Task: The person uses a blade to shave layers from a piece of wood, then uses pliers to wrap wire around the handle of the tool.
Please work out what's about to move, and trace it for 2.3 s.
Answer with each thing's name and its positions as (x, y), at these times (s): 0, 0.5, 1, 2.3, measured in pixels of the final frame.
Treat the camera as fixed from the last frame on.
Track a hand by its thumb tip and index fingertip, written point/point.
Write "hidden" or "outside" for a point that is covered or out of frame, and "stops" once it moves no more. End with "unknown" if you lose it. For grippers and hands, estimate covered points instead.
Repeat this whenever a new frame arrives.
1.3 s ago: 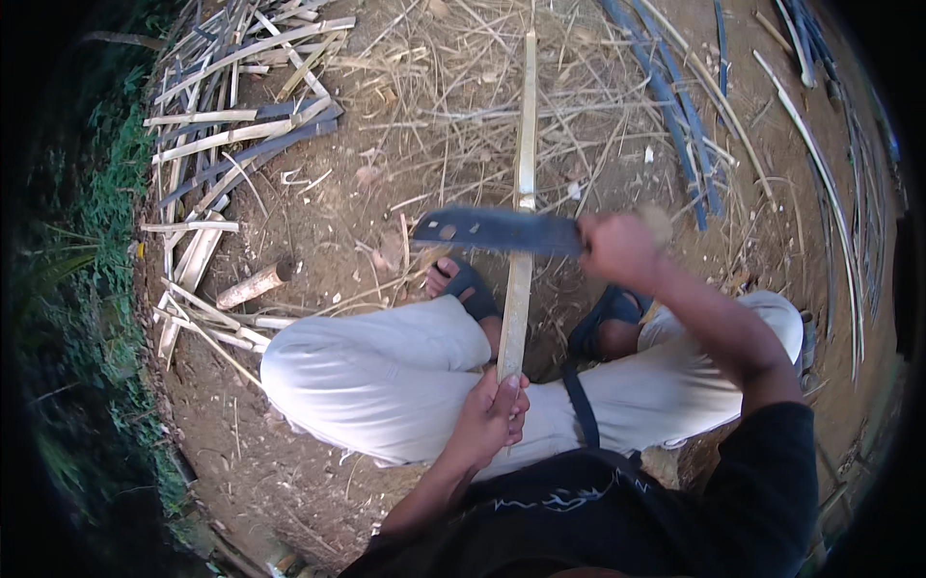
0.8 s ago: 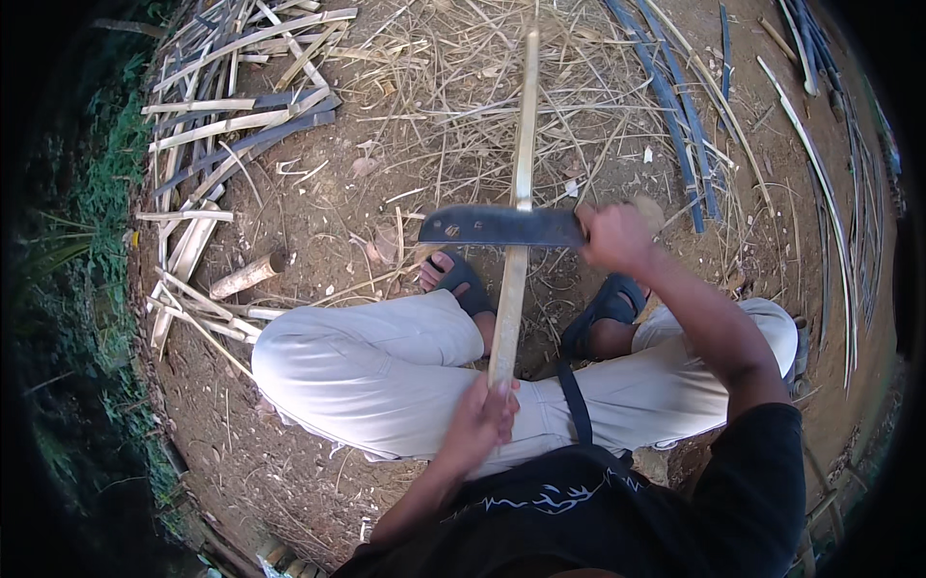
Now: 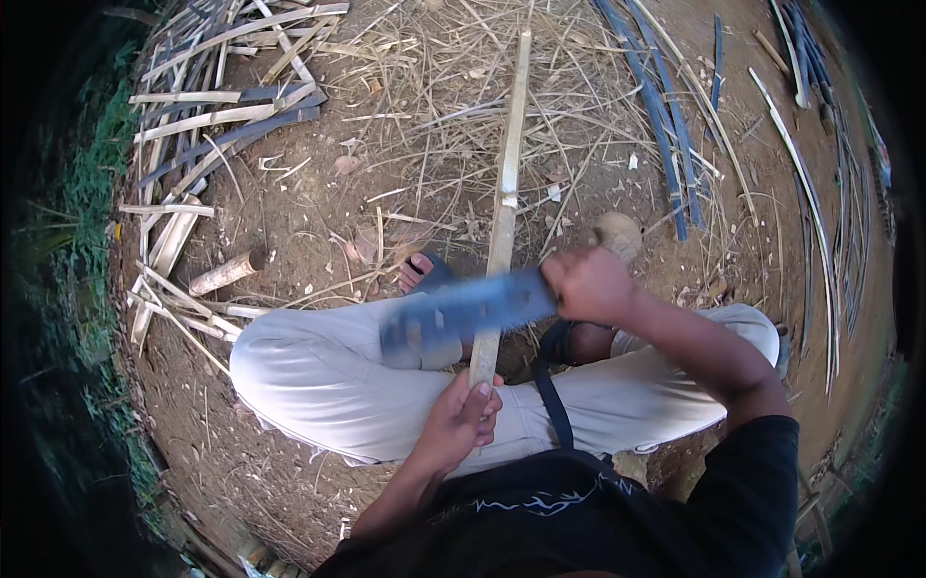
broad dark machete: (499, 303) (498, 308) (544, 197) (572, 74)
long pale bamboo strip: (505, 212) (505, 219) (517, 232) (497, 211)
left hand: (490, 386)/(499, 388) (482, 396)/(490, 393) (491, 411)/(493, 405) (472, 428)/(477, 428)
right hand: (567, 270)/(566, 253) (565, 279)/(568, 260) (587, 242)/(595, 220) (594, 101)/(598, 102)

